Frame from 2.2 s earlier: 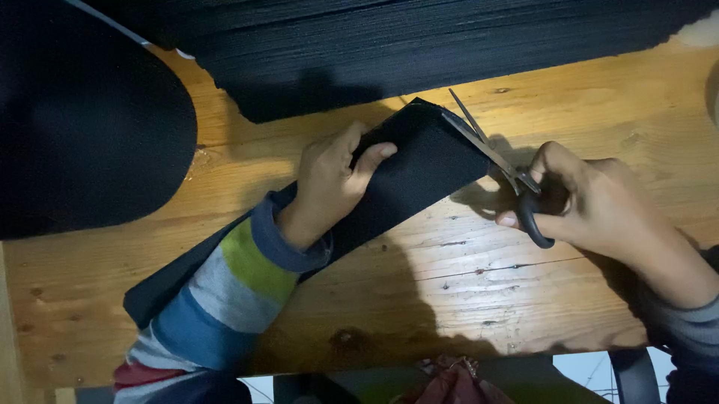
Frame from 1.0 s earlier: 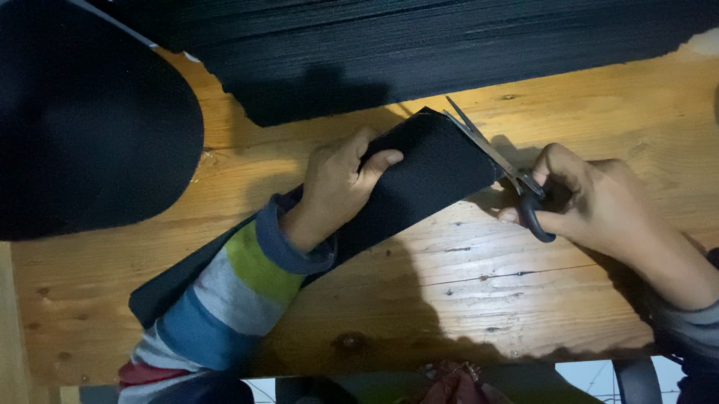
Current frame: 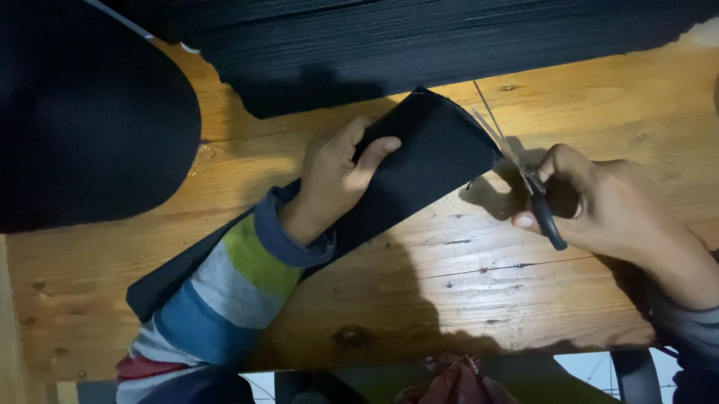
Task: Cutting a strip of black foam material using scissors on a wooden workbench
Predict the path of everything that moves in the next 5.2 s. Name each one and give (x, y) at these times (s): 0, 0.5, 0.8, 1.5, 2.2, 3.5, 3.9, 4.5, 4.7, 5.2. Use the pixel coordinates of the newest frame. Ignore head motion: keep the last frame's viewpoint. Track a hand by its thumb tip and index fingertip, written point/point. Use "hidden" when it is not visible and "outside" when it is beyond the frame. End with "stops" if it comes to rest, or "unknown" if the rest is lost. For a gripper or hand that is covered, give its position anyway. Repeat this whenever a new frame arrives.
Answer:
left hand: (393, 140)/(367, 149) (394, 140)/(362, 152) (394, 141)/(369, 146) (394, 141)/(367, 146) (392, 141)/(370, 148) (392, 141)/(374, 140) (393, 142)/(368, 145) (392, 143)/(366, 150) (393, 143)/(377, 134) (394, 142)/(366, 146)

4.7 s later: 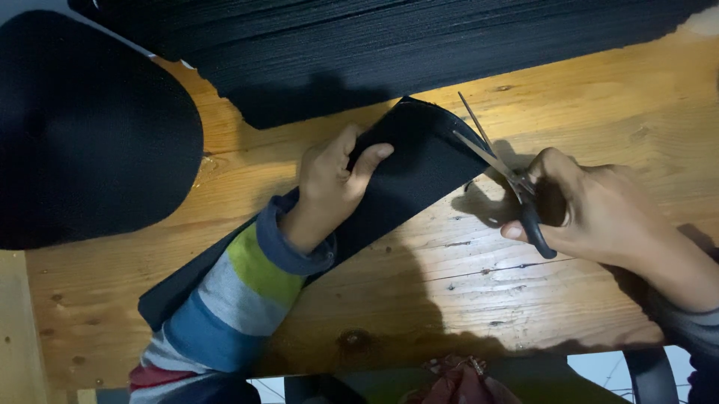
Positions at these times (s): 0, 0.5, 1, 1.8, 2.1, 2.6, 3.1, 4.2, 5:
left hand: (387, 148)/(371, 140) (387, 148)/(361, 153) (386, 148)/(369, 145) (386, 147)/(364, 153) (386, 147)/(360, 157) (385, 146)/(362, 152) (384, 147)/(363, 152) (388, 150)/(366, 151) (388, 150)/(371, 145)

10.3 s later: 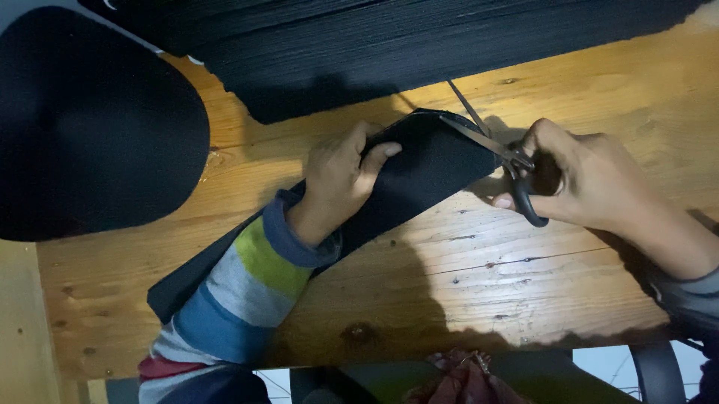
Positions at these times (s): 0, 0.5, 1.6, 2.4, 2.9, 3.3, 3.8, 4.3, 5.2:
left hand: (395, 147)/(382, 138) (396, 147)/(381, 139) (399, 149)/(376, 146) (398, 152)/(381, 142) (398, 150)/(382, 139) (400, 151)/(369, 156) (400, 150)/(385, 144) (400, 151)/(375, 151) (399, 151)/(388, 140)

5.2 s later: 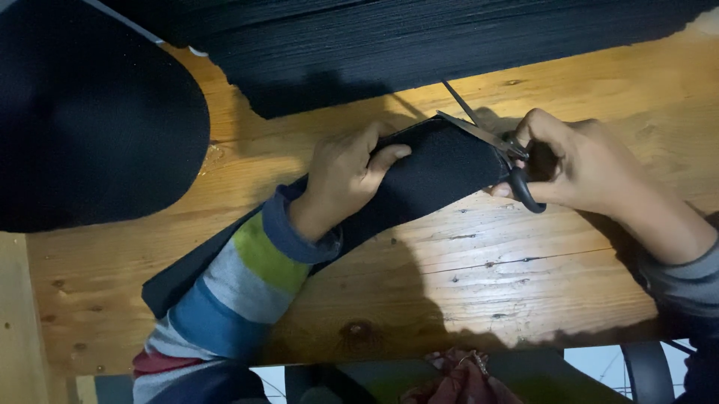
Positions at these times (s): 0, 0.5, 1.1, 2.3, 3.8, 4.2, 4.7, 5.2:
black-handled scissors: (504, 147) (505, 146) (503, 144) (504, 141) (509, 142) (506, 137) (498, 130) (515, 136)
left hand: (404, 149)/(392, 138) (406, 148)/(392, 139) (407, 151)/(388, 140) (405, 149)/(382, 150) (407, 143)/(382, 148) (406, 143)/(402, 129) (406, 145)/(391, 142) (407, 146)/(384, 148)
right hand: (503, 198)/(529, 155) (504, 194)/(532, 156) (503, 195)/(530, 152) (509, 183)/(531, 149) (513, 195)/(528, 148) (510, 190)/(526, 144) (506, 186)/(530, 145) (518, 188)/(535, 150)

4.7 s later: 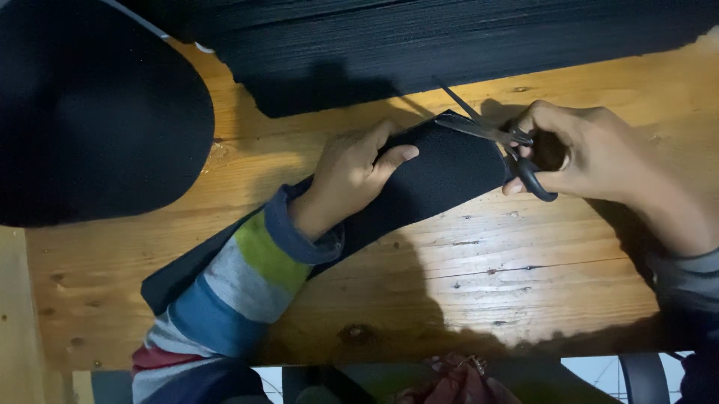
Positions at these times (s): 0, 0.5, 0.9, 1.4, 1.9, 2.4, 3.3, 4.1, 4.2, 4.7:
black-handled scissors: (503, 137) (521, 143) (532, 132) (518, 134) (519, 124) (517, 126) (528, 137) (550, 137) (543, 142) (536, 144)
black foam strip: (374, 212) (373, 211) (372, 214) (371, 218) (369, 219) (370, 218) (378, 226) (383, 226) stops
left hand: (411, 149)/(396, 145) (412, 150)/(388, 151) (413, 148)/(386, 151) (415, 150)/(389, 147) (415, 150)/(387, 151) (417, 149)/(394, 150) (429, 161)/(405, 151) (436, 157)/(412, 154) (434, 158)/(412, 154) (433, 157)/(420, 143)
right hand: (510, 193)/(535, 152) (522, 195)/(540, 158) (534, 188)/(551, 140) (535, 182)/(548, 138) (544, 167)/(559, 122) (544, 181)/(557, 114) (553, 191)/(563, 129) (564, 191)/(567, 148) (556, 196)/(570, 152) (549, 199)/(561, 154)

